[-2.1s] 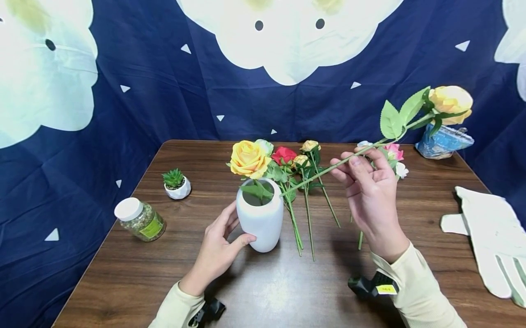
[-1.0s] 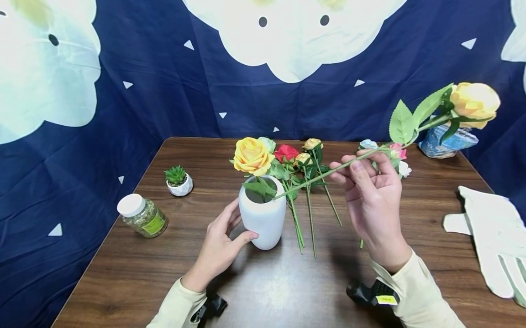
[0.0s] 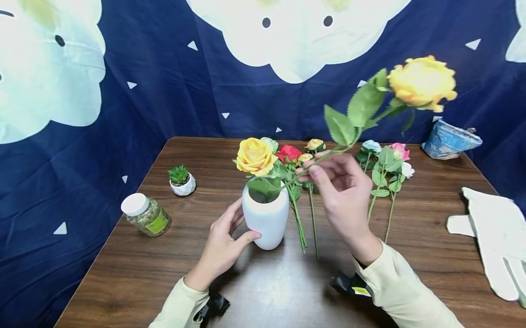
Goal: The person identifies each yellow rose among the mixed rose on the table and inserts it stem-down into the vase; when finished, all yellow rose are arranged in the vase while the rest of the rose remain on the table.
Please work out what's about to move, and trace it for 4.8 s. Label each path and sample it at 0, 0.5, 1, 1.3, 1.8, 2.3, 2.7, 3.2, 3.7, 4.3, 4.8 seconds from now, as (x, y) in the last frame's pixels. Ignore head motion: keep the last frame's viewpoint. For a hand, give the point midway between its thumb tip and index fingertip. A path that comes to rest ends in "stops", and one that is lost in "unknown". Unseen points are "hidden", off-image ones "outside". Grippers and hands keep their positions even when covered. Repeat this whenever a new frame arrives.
yellow rose: (374, 118) (331, 131) (302, 149) (298, 161) stops
yellow rose: (316, 149) (316, 149) (316, 149) (316, 149) (316, 149) (316, 149) (316, 149) (316, 149) (329, 171) (329, 170) (339, 165)
right hand: (306, 165) (284, 180) (282, 188) (327, 176) (344, 169) (334, 180) (330, 186) (323, 187) (325, 187) (325, 187) (332, 181)

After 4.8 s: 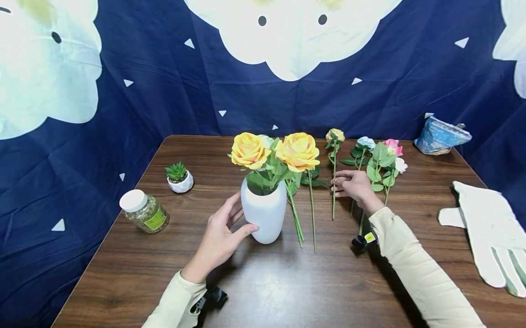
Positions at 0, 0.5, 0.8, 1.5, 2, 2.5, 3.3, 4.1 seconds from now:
yellow rose: (334, 159) (355, 144) (369, 140) (406, 133) (426, 134) (438, 139) (446, 133) (451, 137)
right hand: (328, 177) (340, 170) (347, 166) (364, 157) (371, 150) (378, 146) (385, 147) (385, 158)

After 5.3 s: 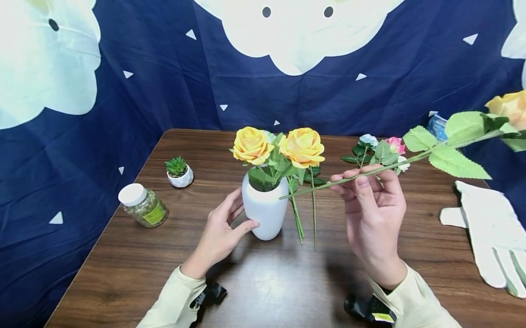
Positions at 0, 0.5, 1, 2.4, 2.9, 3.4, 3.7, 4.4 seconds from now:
yellow rose: (454, 145) (453, 142) (425, 129) (336, 127) (311, 151) (299, 156) (281, 163) (281, 163)
right hand: (354, 172) (343, 172) (321, 166) (273, 178) (270, 181) (274, 192) (315, 174) (329, 169)

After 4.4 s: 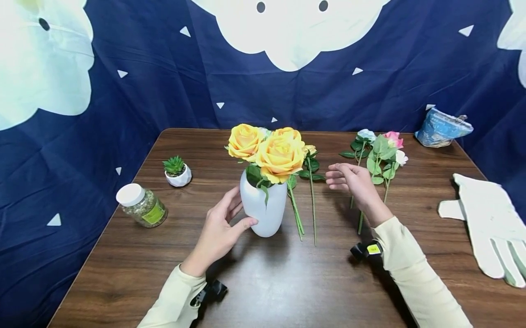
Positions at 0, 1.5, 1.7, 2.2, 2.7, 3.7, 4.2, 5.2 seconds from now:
yellow rose: (310, 169) (310, 169) (310, 169) (310, 170) (320, 165) (339, 152) (343, 149) (375, 142)
right hand: (327, 166) (311, 185) (309, 187) (307, 191) (312, 186) (322, 173) (325, 168) (345, 155)

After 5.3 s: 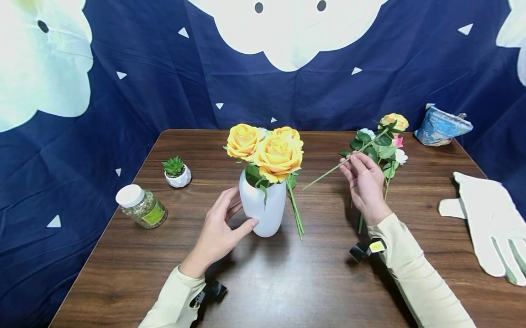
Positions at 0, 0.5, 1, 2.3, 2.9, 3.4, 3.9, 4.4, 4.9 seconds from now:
yellow rose: (376, 139) (388, 136) (396, 134) (430, 140) (448, 153) (445, 161) (400, 107) (403, 91) (328, 139)
right hand: (346, 154) (354, 149) (361, 145) (365, 159) (354, 165) (334, 169) (309, 153) (316, 141) (281, 173)

